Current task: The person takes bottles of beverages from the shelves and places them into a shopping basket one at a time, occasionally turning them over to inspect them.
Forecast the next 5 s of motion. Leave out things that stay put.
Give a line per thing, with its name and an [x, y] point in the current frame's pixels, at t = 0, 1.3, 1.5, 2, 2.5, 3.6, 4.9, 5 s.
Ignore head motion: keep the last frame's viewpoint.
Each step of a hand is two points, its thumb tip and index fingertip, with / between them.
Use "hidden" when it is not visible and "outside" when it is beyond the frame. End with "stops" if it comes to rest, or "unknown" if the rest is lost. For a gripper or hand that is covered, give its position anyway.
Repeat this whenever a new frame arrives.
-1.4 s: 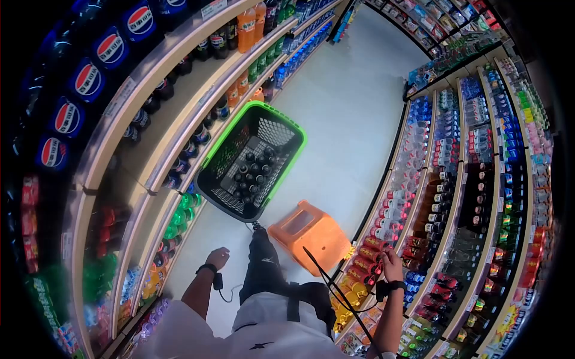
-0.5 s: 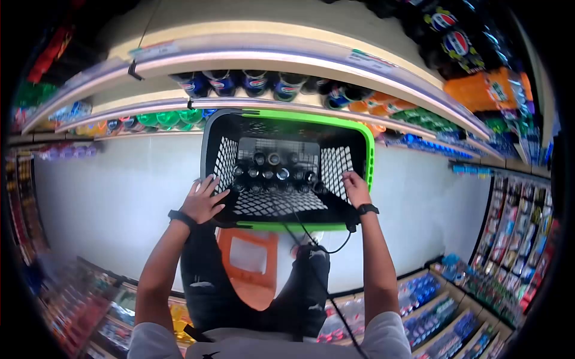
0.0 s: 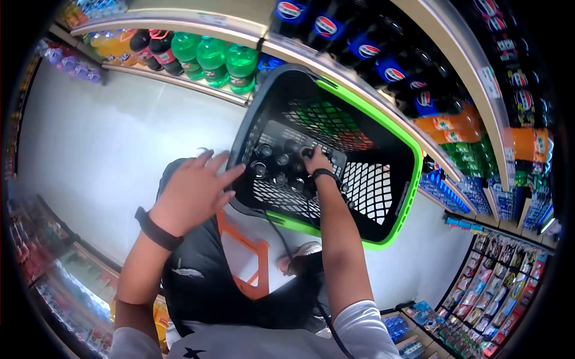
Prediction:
brown Pepsi bottle with silver label: [308, 154] outside outside hidden hidden hidden hidden hidden
left hand: [226, 190]/[238, 163] outside outside [458, 134]/[487, 59] [311, 66]/[320, 39] [298, 115]/[295, 109] [344, 185]/[356, 139] [351, 188]/[358, 142]
right hand: [302, 155]/[313, 147] outside unknown

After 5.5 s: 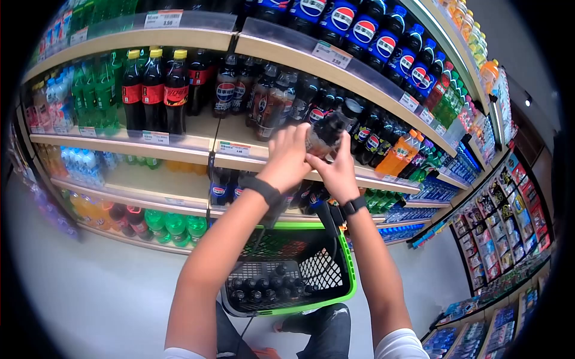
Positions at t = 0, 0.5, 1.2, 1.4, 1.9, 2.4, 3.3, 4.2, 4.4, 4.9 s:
brown Pepsi bottle with silver label: [327, 133] [292, 105] hidden hidden hidden hidden hidden hidden hidden hidden
orange plastic stool: [264, 354] [264, 354] [264, 354] outside [256, 358] [269, 353] [271, 343] stops
left hand: [311, 157]/[307, 125] [294, 127]/[285, 115] [266, 306]/[265, 296] [278, 358]/[277, 352] outside [278, 342]/[269, 344] [225, 261]/[228, 256] [158, 269]/[158, 260] [160, 263]/[159, 250] [198, 316]/[198, 306]
right hand: [307, 155]/[331, 127] [291, 122]/[310, 104] [330, 293]/[330, 284] [313, 325]/[315, 320] [321, 289]/[321, 284] [302, 263]/[302, 259] [271, 282]/[271, 279] [283, 290]/[281, 287] [280, 283]/[278, 280] [306, 280]/[306, 277]

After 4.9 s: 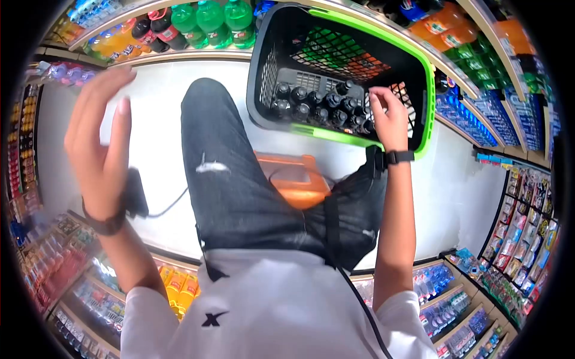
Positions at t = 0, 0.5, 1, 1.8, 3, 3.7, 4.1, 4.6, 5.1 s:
left hand: [120, 90]/[128, 68] [282, 40]/[278, 38] [287, 50]/[280, 48] unknown
right hand: [371, 93]/[372, 89] [328, 76]/[330, 77] [296, 96]/[301, 89] unknown

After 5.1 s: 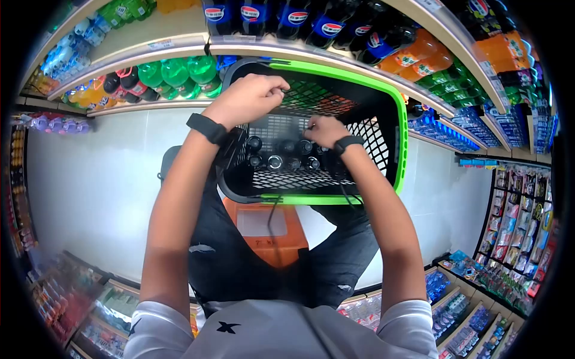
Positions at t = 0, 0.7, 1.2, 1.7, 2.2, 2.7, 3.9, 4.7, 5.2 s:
black Pepsi bottle with pink label: hidden [292, 135] [462, 145] hidden outside outside stops
left hand: [282, 92]/[284, 86] [269, 109]/[271, 95] [405, 169]/[422, 108] unknown
right hand: [306, 131]/[312, 124] [301, 132]/[310, 129] [515, 186]/[523, 161] unknown

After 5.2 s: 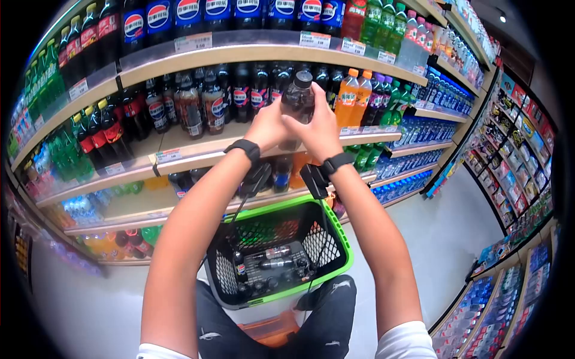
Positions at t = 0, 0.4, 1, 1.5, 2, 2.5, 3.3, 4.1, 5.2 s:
black Pepsi bottle: [297, 104] [306, 86] [299, 82] [301, 98] stops
black Pepsi bottle with lime label: [240, 267] [240, 267] [240, 267] [240, 267] [240, 267] [240, 257] [238, 145] [239, 87] hidden
left hand: [304, 124]/[294, 103] [307, 100]/[296, 88] [296, 103]/[291, 105] [257, 184]/[256, 178] [214, 267]/[219, 255] [213, 268]/[221, 256] [253, 154]/[243, 131] [240, 110]/[234, 110] [212, 269]/[216, 252]
right hand: [287, 117]/[311, 82] [298, 93]/[317, 70] [295, 98]/[316, 76] [296, 164]/[301, 156] [249, 261]/[255, 254] [237, 259]/[244, 250] [233, 159]/[247, 111] [236, 104]/[255, 84] [276, 271]/[279, 264]

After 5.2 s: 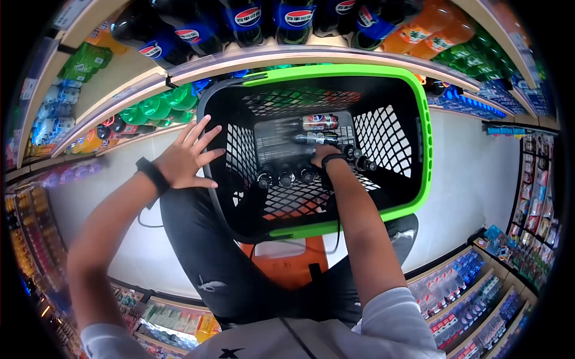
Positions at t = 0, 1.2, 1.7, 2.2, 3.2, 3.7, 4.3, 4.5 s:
black Pepsi bottle: [317, 139] [397, 145] hidden hidden hidden hidden hidden hidden
dark Pepsi bottle with black cap: hidden hidden hidden hidden [353, 153] [366, 152] hidden hidden
left hand: [215, 183]/[222, 148] [298, 197]/[321, 99] unknown
right hand: [312, 159]/[318, 147] [389, 204]/[444, 123] unknown

